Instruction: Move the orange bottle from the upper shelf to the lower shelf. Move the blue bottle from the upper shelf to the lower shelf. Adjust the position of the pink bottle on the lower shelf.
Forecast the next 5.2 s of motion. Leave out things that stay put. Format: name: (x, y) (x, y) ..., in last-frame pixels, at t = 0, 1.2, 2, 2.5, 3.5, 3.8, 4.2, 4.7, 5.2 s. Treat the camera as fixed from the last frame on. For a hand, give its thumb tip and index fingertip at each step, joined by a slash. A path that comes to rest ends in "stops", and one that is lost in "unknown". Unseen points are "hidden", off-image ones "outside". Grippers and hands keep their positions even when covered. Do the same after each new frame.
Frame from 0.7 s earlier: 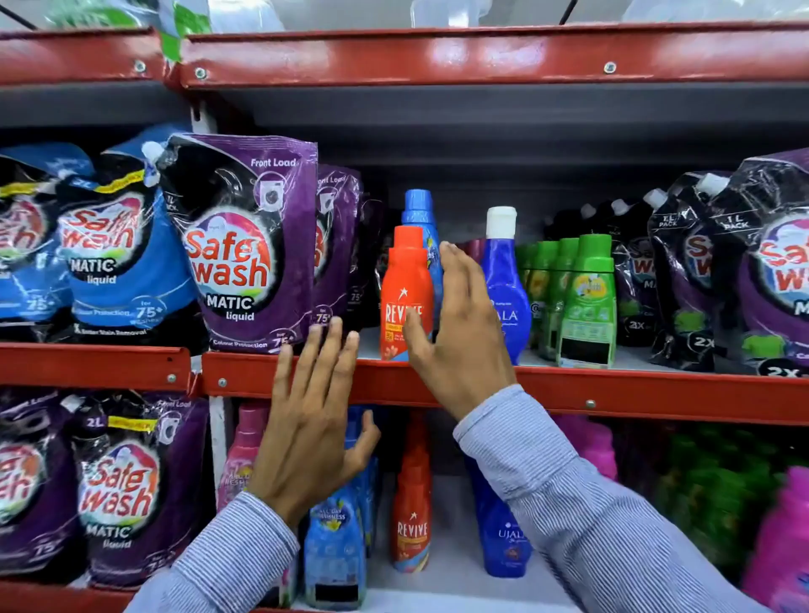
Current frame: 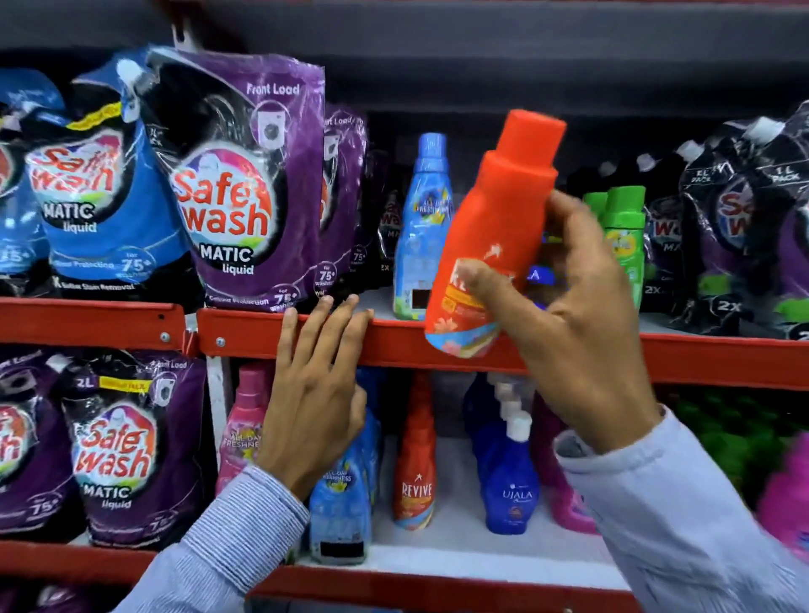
orange Revive bottle: (493, 236) (406, 506) stops
dark blue Ujala bottle with white cap: (541, 272) (541, 272) (541, 272) (621, 222) (524, 500) (529, 508) stops
pink Vanish bottle: (789, 503) (789, 503) (789, 503) (789, 503) (789, 503) (789, 503) (789, 503) (783, 512) (628, 489)
left hand: (347, 387)/(361, 309) (346, 395)/(359, 311) (452, 393)/(454, 308) (449, 386)/(454, 308) (457, 379)/(451, 311) (471, 394)/(453, 314) outside/(618, 557) outside/(583, 596) outside/(592, 586)
right hand: (465, 263)/(514, 195) (407, 523)/(419, 472) (478, 283)/(567, 218) (555, 275)/(655, 206) (494, 540)/(541, 487) (509, 553)/(558, 493) (726, 558)/(802, 533) (731, 554)/outside (598, 533)/(655, 500)

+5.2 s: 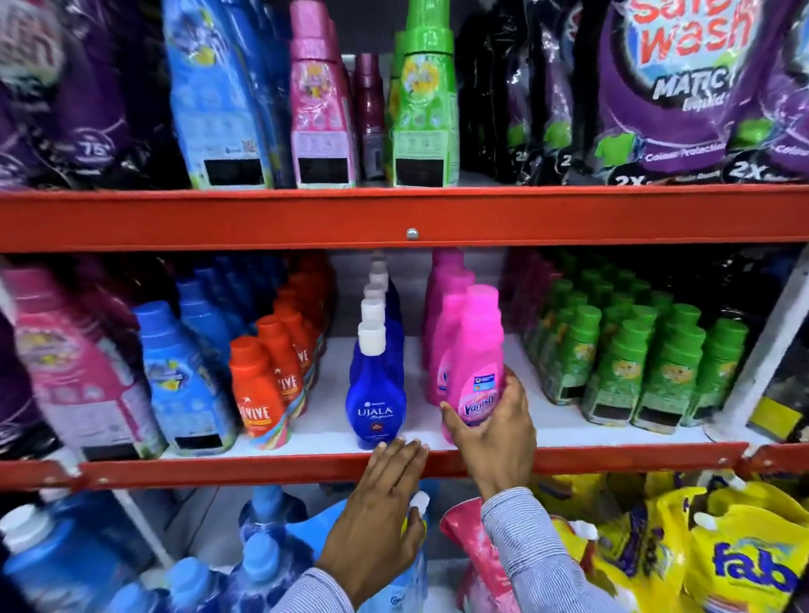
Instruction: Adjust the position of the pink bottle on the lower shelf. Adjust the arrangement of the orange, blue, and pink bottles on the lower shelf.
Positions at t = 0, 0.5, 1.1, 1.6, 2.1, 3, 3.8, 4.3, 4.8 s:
left hand: (421, 519)/(431, 448) (410, 515)/(424, 454) (252, 441)/(235, 408) (254, 429)/(254, 413) (266, 427)/(261, 412) (358, 428)/(350, 397) (363, 428)/(349, 405) (430, 425)/(427, 410) (462, 424)/(447, 398)
right hand: (442, 404)/(502, 370) (440, 413)/(507, 376) (293, 428)/(293, 395) (287, 425)/(283, 411) (296, 425)/(292, 408) (401, 428)/(413, 399) (400, 423)/(399, 397) (500, 423)/(498, 413) (492, 431)/(490, 407)

